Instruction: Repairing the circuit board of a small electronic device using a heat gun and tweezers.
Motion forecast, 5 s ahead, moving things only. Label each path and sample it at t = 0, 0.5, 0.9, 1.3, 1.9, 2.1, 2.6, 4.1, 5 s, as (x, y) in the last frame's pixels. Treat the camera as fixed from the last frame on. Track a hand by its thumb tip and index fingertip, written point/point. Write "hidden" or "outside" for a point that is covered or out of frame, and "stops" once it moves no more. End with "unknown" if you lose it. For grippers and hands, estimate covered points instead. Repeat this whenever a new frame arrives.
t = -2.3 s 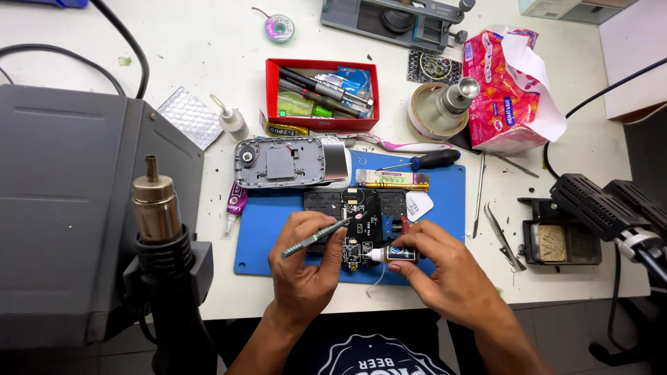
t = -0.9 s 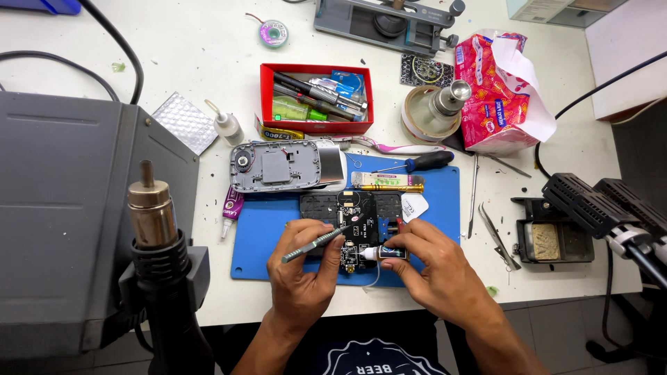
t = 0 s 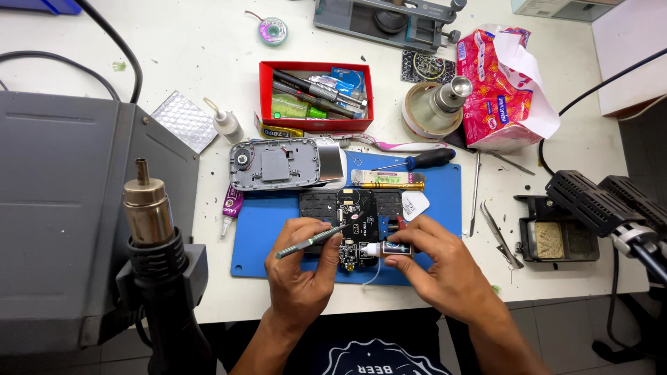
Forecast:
small white flux bottle with needle tip: (391, 249) (425, 235) (443, 215) (451, 204) (454, 190) (451, 189) stops
green-patterned metal tweezers: (311, 241) (308, 241) (310, 242) (316, 241) (339, 234) (334, 228) (339, 224) (287, 298) (379, 228)
black heat gun with metal nozzle: (162, 271) (162, 271) (162, 271) (162, 271) (162, 271) (162, 271) (162, 271) (162, 271) (175, 334)
left hand: (336, 237)/(329, 229) (336, 237)/(329, 231) (338, 238)/(331, 230) (342, 237)/(336, 228) (363, 232)/(359, 221) (358, 230)/(353, 219) (366, 229)/(366, 213) (196, 315)/(241, 295) outside/(168, 359)
right hand: (387, 259)/(388, 244) (431, 242)/(418, 222) (448, 224)/(436, 208) (447, 214)/(450, 199) (446, 195)/(459, 188) (444, 196)/(460, 189) (436, 239)/(445, 222) (268, 299)/(251, 280) (369, 243)/(347, 220)

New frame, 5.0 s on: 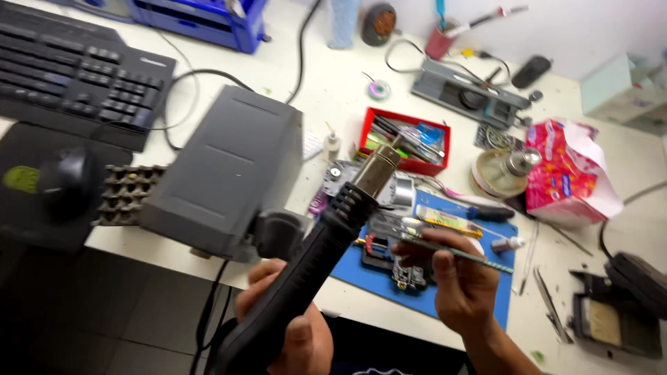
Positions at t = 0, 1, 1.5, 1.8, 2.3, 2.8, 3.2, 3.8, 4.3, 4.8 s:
green-patterned metal tweezers: (453, 251) (541, 281) (549, 271) (539, 271) (545, 277) (539, 276) (528, 276) (497, 291) (487, 277) (488, 280)
black heat gun with metal nozzle: (307, 266) (424, 267) (475, 265) (455, 247) (478, 239) (449, 226) (431, 226) (414, 209) (406, 202) (425, 200)
left hand: (297, 322)/(286, 290) (430, 342)/(404, 201) (485, 328)/(471, 196) (482, 295)/(473, 237) (494, 290)/(485, 207) (477, 266)/(472, 236) (465, 263)/(450, 250) (456, 251)/(453, 216) (450, 241)/(445, 209) (462, 238)/(458, 221)
right hand: (443, 260)/(425, 239) (550, 284)/(524, 271) (563, 270)/(530, 261) (551, 272)/(522, 264) (554, 277)/(524, 269) (533, 273)/(519, 264) (508, 280)/(505, 262) (466, 289)/(469, 277) (454, 280)/(455, 267) (458, 277)/(459, 268)

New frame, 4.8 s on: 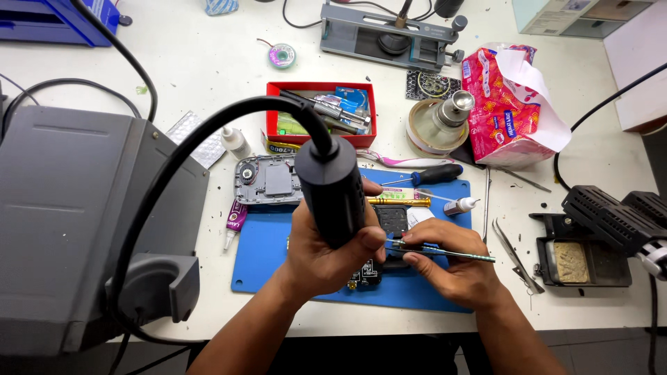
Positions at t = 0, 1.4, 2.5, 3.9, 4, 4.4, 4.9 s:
green-patterned metal tweezers: (438, 251) (423, 271) (423, 271) (424, 271) (421, 271) stops
black heat gun with metal nozzle: (331, 191) (317, 202) (326, 211) (322, 208) (317, 205) (314, 207) (316, 211)
left hand: (383, 230)/(380, 204) (373, 241)/(371, 197) (378, 250)/(374, 206) (380, 238)/(367, 235) (378, 236)/(365, 224) (378, 238)/(366, 224) (381, 237)/(372, 255)
right hand: (406, 255)/(405, 245) (392, 281)/(391, 266) (391, 281)/(392, 268) (391, 280)/(391, 268) (390, 281)/(391, 268) stops

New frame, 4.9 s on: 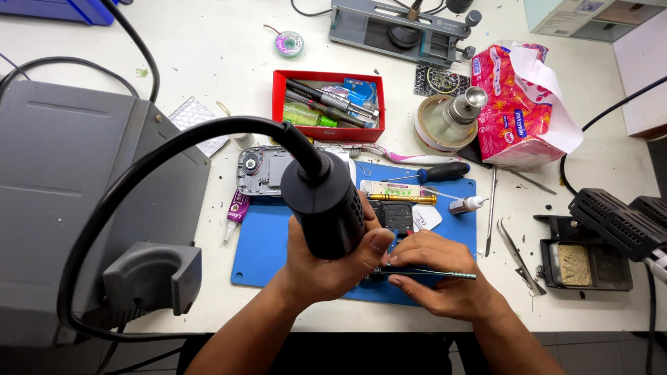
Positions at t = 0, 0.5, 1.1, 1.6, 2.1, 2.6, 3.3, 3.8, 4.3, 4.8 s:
black heat gun with metal nozzle: (323, 204) (322, 206) (331, 212) (332, 210) (333, 212) (331, 213) (349, 227) (342, 228) (349, 229) (312, 200)
left hand: (390, 233)/(379, 251) (390, 235)/(373, 224) (393, 239)/(376, 241) (393, 239)/(376, 244) (395, 240)/(377, 249) (393, 240)/(376, 234) (403, 252)/(382, 257) (400, 253)/(382, 253) (402, 253)/(382, 259) (385, 231)/(370, 233)

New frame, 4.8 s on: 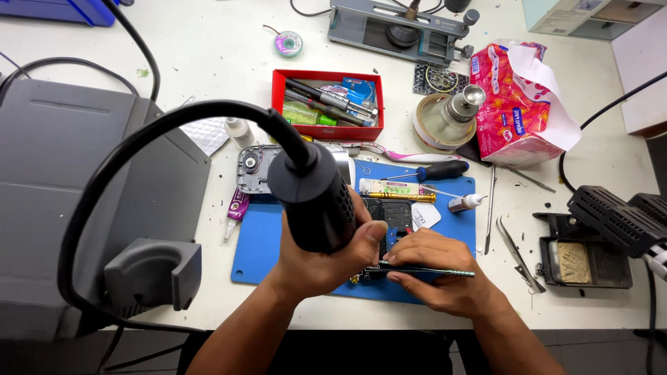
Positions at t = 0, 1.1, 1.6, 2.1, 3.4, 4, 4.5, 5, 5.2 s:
black heat gun with metal nozzle: (311, 198) (322, 193) (314, 196) (325, 205) (347, 219) (327, 212) (323, 213) (309, 208) (287, 214)
left hand: (384, 227)/(369, 229) (386, 218)/(374, 240) (384, 218)/(374, 233) (388, 226)/(373, 233) (399, 239)/(379, 249) (391, 231)/(376, 238) (389, 232)/(373, 233) (382, 228)/(363, 223) (374, 228)/(353, 220)

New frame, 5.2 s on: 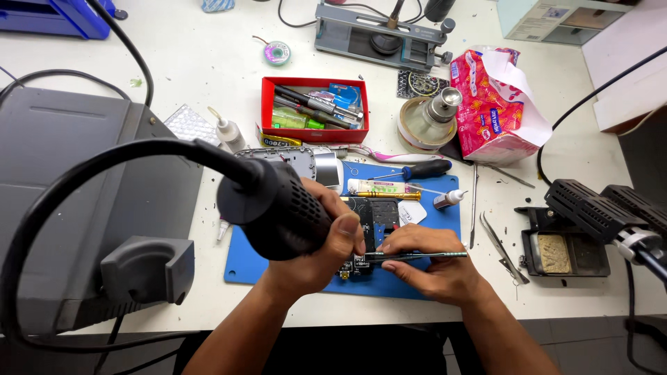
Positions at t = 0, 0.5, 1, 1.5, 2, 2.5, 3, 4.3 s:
green-patterned metal tweezers: (414, 255) (419, 253) (426, 252) (427, 251) (436, 248) (447, 248) (452, 248) (491, 261)
black heat gun with metal nozzle: (276, 208) (236, 247) (243, 252) (237, 249) (219, 267) (209, 294) (218, 289) (264, 271)
left hand: (358, 219)/(338, 213) (307, 235)/(301, 235) (311, 237)/(292, 237) (308, 235)/(291, 236) (252, 261)/(253, 239) (216, 314)/(216, 261) (231, 316)/(219, 250) (257, 313)/(234, 254)
right hand: (384, 265)/(385, 257) (389, 260)/(389, 253) (399, 259)/(399, 248) (401, 259)/(400, 248) (411, 258)/(412, 246) (428, 255)/(427, 245) (433, 255)/(433, 246) (461, 258)/(464, 251)

